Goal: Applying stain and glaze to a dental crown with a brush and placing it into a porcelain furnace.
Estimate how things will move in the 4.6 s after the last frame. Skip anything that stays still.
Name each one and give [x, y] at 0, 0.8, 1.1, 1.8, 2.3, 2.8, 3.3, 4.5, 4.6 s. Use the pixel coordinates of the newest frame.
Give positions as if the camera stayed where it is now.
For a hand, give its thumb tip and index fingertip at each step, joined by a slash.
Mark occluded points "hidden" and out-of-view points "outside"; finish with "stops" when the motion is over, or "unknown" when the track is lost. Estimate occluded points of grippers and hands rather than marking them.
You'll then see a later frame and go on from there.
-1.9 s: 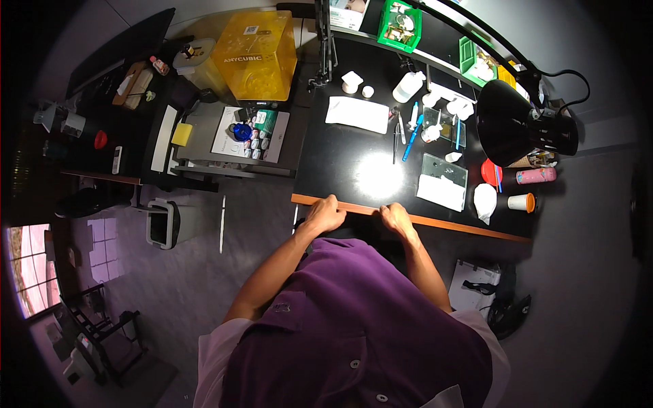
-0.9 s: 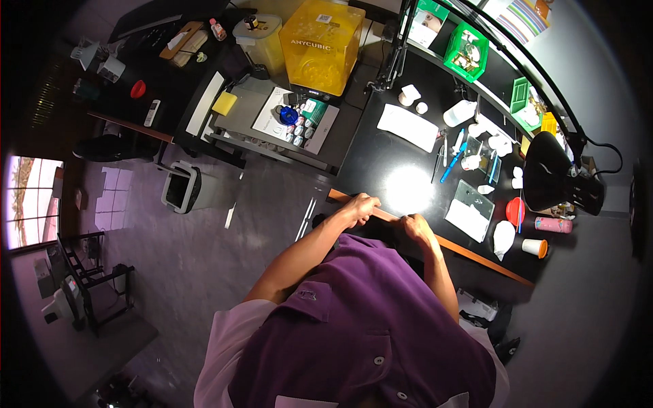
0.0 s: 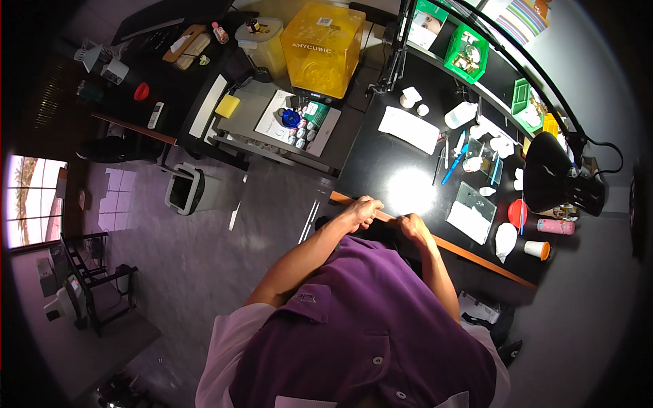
right hand: [401, 217]/[403, 224] [400, 214]/[403, 222] [402, 213]/[405, 220] [401, 209]/[403, 216] [395, 212]/[397, 217] [393, 210]/[397, 218] stops

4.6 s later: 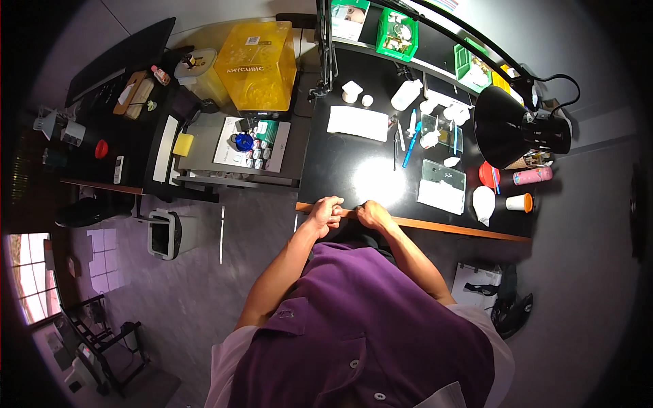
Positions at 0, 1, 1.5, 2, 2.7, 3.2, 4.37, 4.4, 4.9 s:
left hand: [340, 198]/[333, 204] [339, 195]/[332, 202] [349, 207]/[344, 201] [347, 220]/[346, 199] [347, 222]/[344, 201] [329, 224]/[333, 204] [143, 397]/[146, 394] [141, 404]/[144, 401] outside
right hand: [358, 208]/[365, 213] [364, 206]/[368, 211] [362, 204]/[368, 201] [362, 206]/[368, 186] [361, 203]/[365, 188] [354, 211]/[358, 194] [259, 219]/[258, 216] [254, 224]/[253, 221] [178, 288]/[178, 285]

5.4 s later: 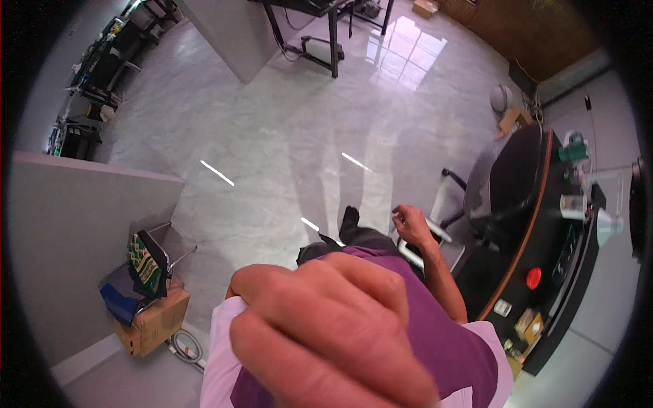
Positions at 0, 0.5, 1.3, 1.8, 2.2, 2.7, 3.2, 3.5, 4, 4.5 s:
metal tweezers: hidden hidden hidden [313, 16] [314, 18] [309, 23] outside outside outside outside
left hand: outside outside [336, 12]/[331, 17] [321, 16]/[314, 20] [320, 17]/[308, 21] [319, 21]/[317, 25] outside outside [372, 41]/[373, 46] [376, 45]/[377, 50]
right hand: [397, 220]/[396, 215] [401, 126]/[399, 125] [448, 75]/[447, 76] [411, 5]/[410, 6] [385, 4]/[383, 6] outside outside outside outside outside

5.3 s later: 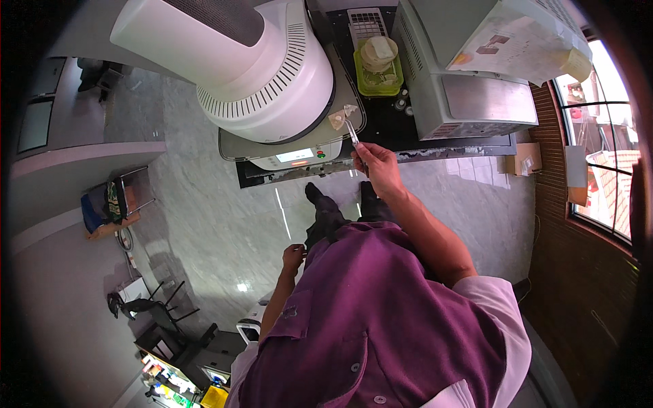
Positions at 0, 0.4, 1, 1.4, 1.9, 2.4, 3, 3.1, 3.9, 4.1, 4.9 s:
right hand: [360, 144]/[353, 148] [359, 143]/[353, 147] [358, 143]/[353, 145] [359, 142]/[353, 146] [358, 142]/[354, 145] [356, 143]/[354, 143] [357, 143]/[354, 143] [357, 142]/[354, 142] [367, 144]/[370, 140] [370, 144]/[372, 138] [372, 141]/[374, 135]

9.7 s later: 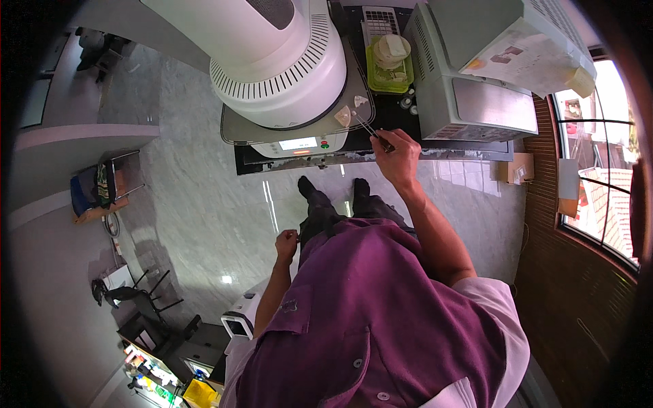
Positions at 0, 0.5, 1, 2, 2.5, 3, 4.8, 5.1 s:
metal tweezers: [371, 131] [370, 130] [369, 129] [381, 124] [378, 124] [383, 121] [375, 132] [374, 132]
small white dental crown: [354, 112] [352, 113] [351, 112] [364, 106] [362, 108] [369, 106] [357, 115] [355, 115]
left hand: [296, 230]/[295, 230] [302, 186]/[301, 181] [307, 190]/[307, 186] [313, 189]/[312, 184] [319, 188]/[318, 182] stops

